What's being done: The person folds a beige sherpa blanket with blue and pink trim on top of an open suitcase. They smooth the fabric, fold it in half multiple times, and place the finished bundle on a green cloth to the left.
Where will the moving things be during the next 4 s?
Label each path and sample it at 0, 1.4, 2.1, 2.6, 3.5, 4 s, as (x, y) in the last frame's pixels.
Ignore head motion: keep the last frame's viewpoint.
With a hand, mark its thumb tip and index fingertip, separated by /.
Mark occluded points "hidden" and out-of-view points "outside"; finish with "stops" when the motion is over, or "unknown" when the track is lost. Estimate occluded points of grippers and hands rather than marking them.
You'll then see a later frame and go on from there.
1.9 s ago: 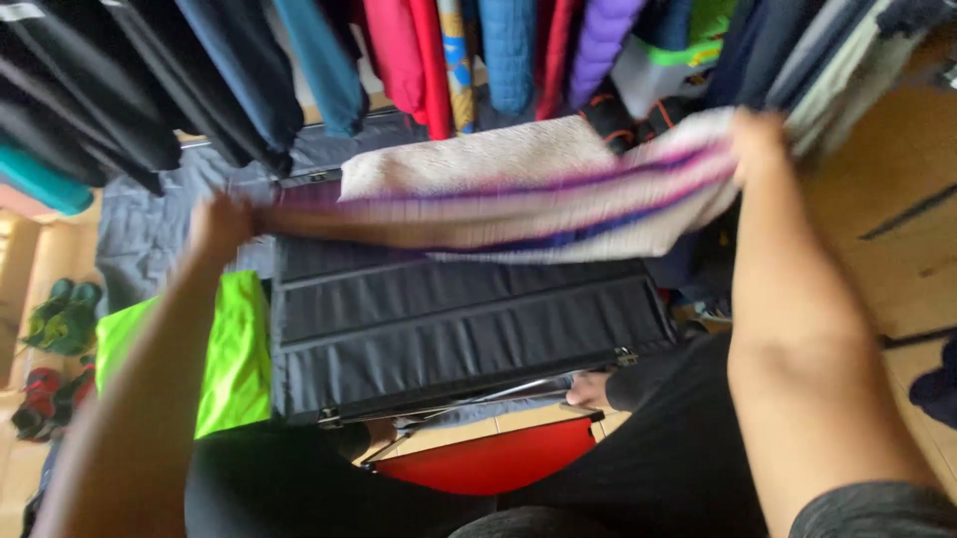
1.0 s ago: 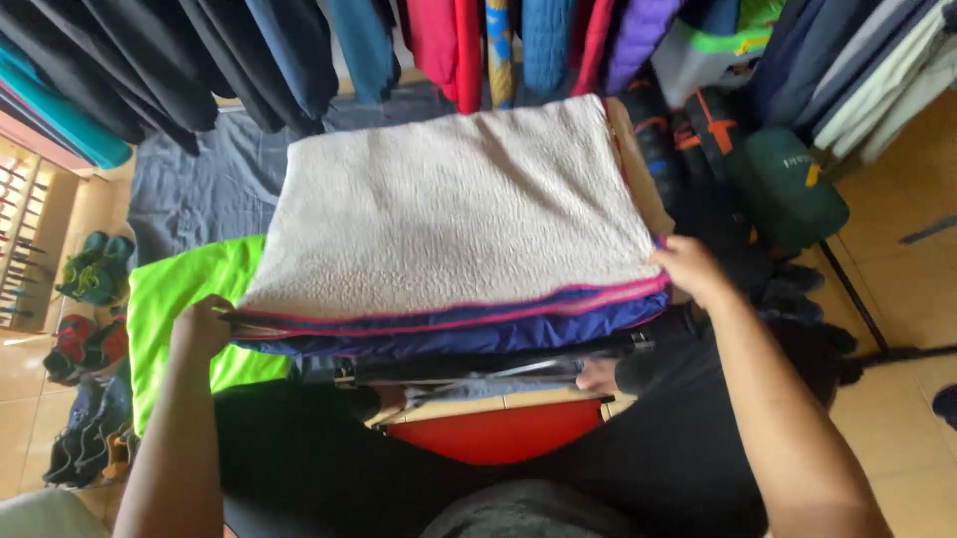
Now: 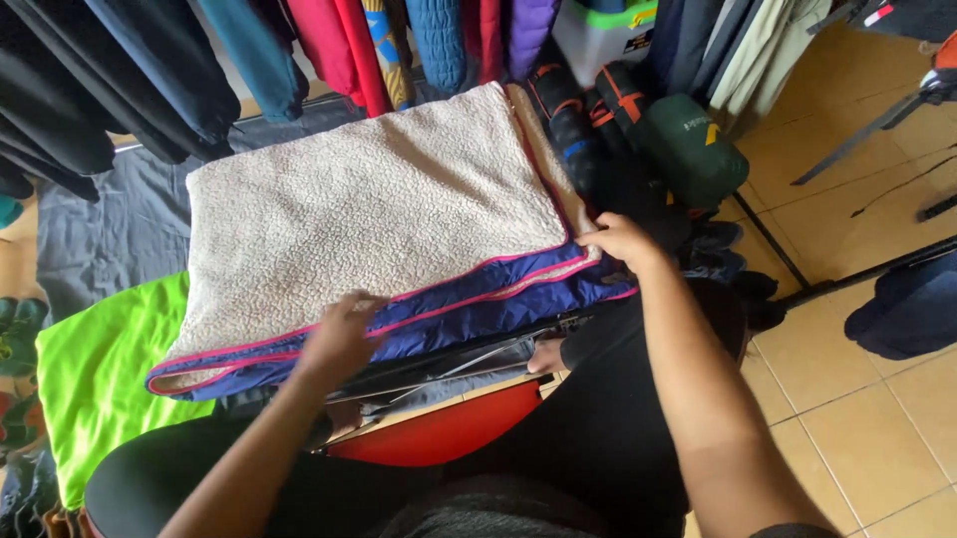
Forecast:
left hand: (384, 337)/(379, 313) (452, 297)/(451, 286) (448, 334)/(467, 316) (405, 340)/(402, 315) (296, 345)/(297, 339) (228, 368)/(194, 361)
right hand: (576, 240)/(587, 233) (583, 236)/(586, 206) (582, 239)/(592, 231) (575, 223)/(594, 216) (580, 238)/(584, 212) (503, 231)/(464, 221)

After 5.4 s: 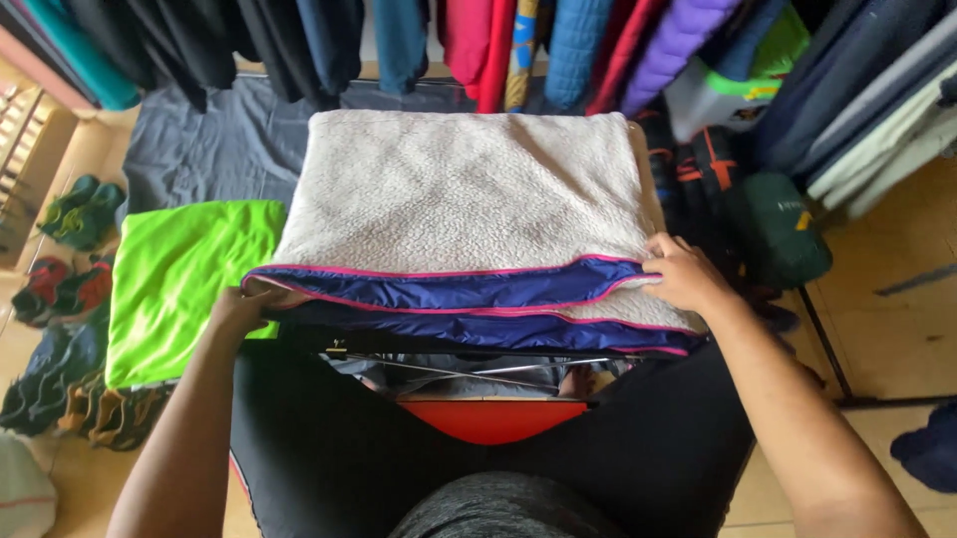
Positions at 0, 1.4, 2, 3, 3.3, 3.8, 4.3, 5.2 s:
beige sherpa blanket with blue and pink trim: (471, 224) (481, 232) (481, 228) (489, 242) (484, 252) outside (476, 228) (474, 260)
left hand: (283, 292)/(264, 303) (236, 296)/(227, 286) (249, 300)/(235, 288) (217, 357)/(232, 320) (220, 356)/(241, 340) outside (221, 297)/(220, 278) (298, 219)/(309, 156)
right hand: (641, 287)/(643, 274) (716, 308)/(731, 317) (681, 308)/(683, 314) (731, 320)/(733, 286) (737, 327)/(717, 318) outside (690, 306)/(690, 295) (635, 193)/(642, 174)

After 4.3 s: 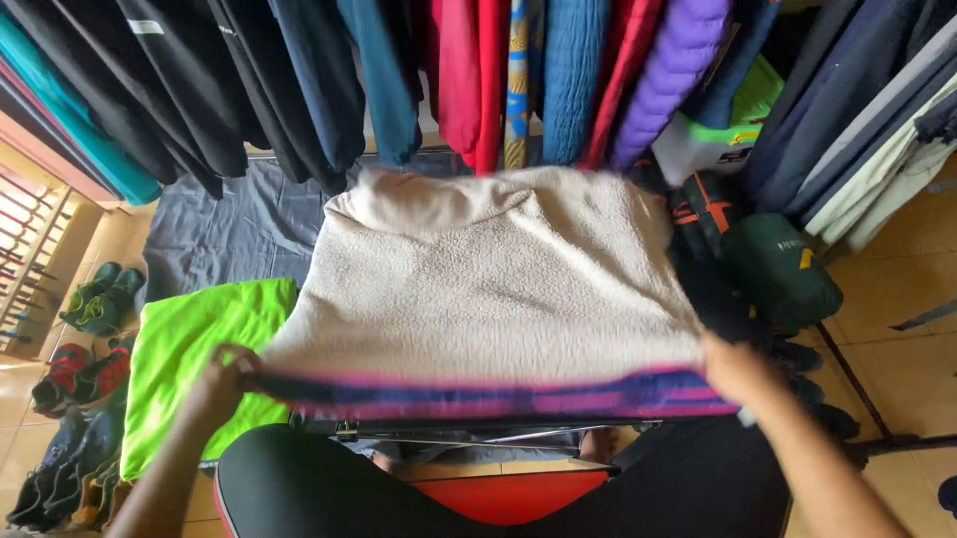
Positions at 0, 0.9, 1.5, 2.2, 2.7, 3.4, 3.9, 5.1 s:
beige sherpa blanket with blue and pink trim: (486, 291) (486, 322) (480, 310) (491, 299) (494, 318) (488, 313) (494, 324) (494, 330)
left hand: (244, 374)/(243, 356) (316, 294)/(326, 234) (355, 207)/(334, 226) (425, 231)/(426, 201) (426, 246)/(421, 219) (382, 248)/(373, 225) (317, 410)/(298, 411) (349, 510)/(365, 446)
right hand: (704, 356)/(703, 343) (637, 245)/(641, 226) (578, 198)/(607, 166) (520, 242)/(517, 220) (504, 243)/(504, 225) (550, 257)/(559, 236) (672, 380)/(716, 357) (655, 489)/(632, 424)

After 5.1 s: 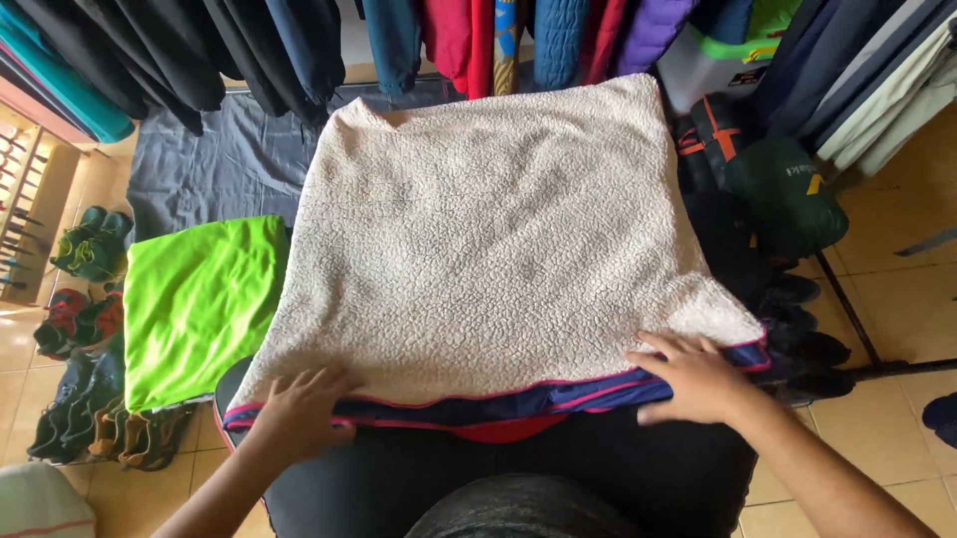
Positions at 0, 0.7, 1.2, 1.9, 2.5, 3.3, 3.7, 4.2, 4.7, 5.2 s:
beige sherpa blanket with blue and pink trim: (486, 262) (487, 210) (486, 219) (485, 228) (492, 265) (481, 188) (493, 198) (496, 209) (483, 256) (484, 244)
left hand: (345, 438)/(359, 379) (273, 229)/(271, 222) unknown
right hand: (647, 414)/(626, 353) (745, 221)/(733, 230) unknown

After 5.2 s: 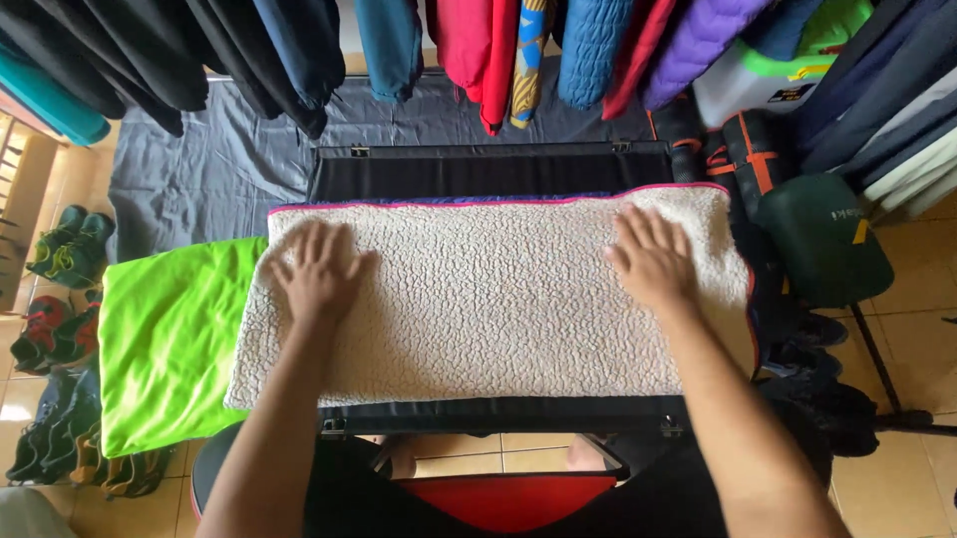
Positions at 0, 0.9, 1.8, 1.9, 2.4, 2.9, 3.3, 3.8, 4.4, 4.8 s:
left hand: (374, 250)/(348, 225) (321, 304)/(284, 282) (287, 334)/(246, 317) (322, 335)/(294, 312) (683, 373)/(695, 327) (633, 271)/(634, 259) (646, 259)/(652, 244) (730, 362)/(747, 364) (689, 272)/(672, 296) (673, 283)/(685, 259)
right hand: (607, 247)/(612, 218) (712, 276)/(724, 257) (766, 310)/(771, 328) (759, 309)/(760, 333) (763, 314)/(758, 313) (745, 341)/(752, 316) (673, 371)/(673, 319) (703, 297)/(701, 282) (787, 302)/(761, 300) (846, 320)/(803, 323)

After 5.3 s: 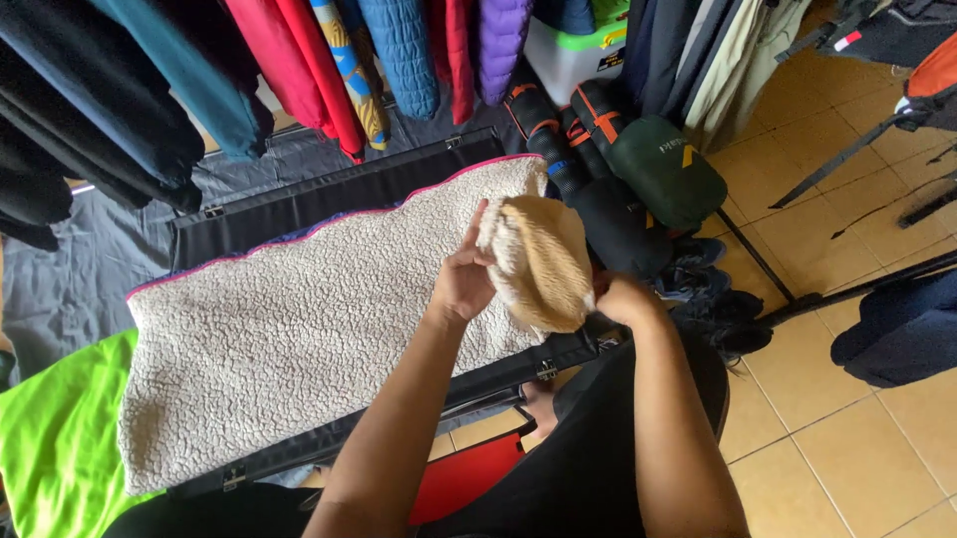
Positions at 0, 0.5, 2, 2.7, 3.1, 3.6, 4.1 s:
beige sherpa blanket with blue and pink trim: (351, 317) (355, 318) (418, 291) (333, 313) (321, 326) (315, 304) (315, 330)
left hand: (496, 259)/(493, 205) (473, 271)/(478, 250) (226, 403)/(220, 369) (174, 394)/(164, 394) (260, 364)/(187, 352) (171, 347)/(127, 336) (136, 423)/(135, 384)
right hand: (597, 296)/(591, 289) (520, 272)/(568, 241) (607, 204)/(645, 179) (238, 395)/(231, 365) (377, 324)/(416, 291) (372, 316)/(401, 276) (345, 325)/(342, 282)

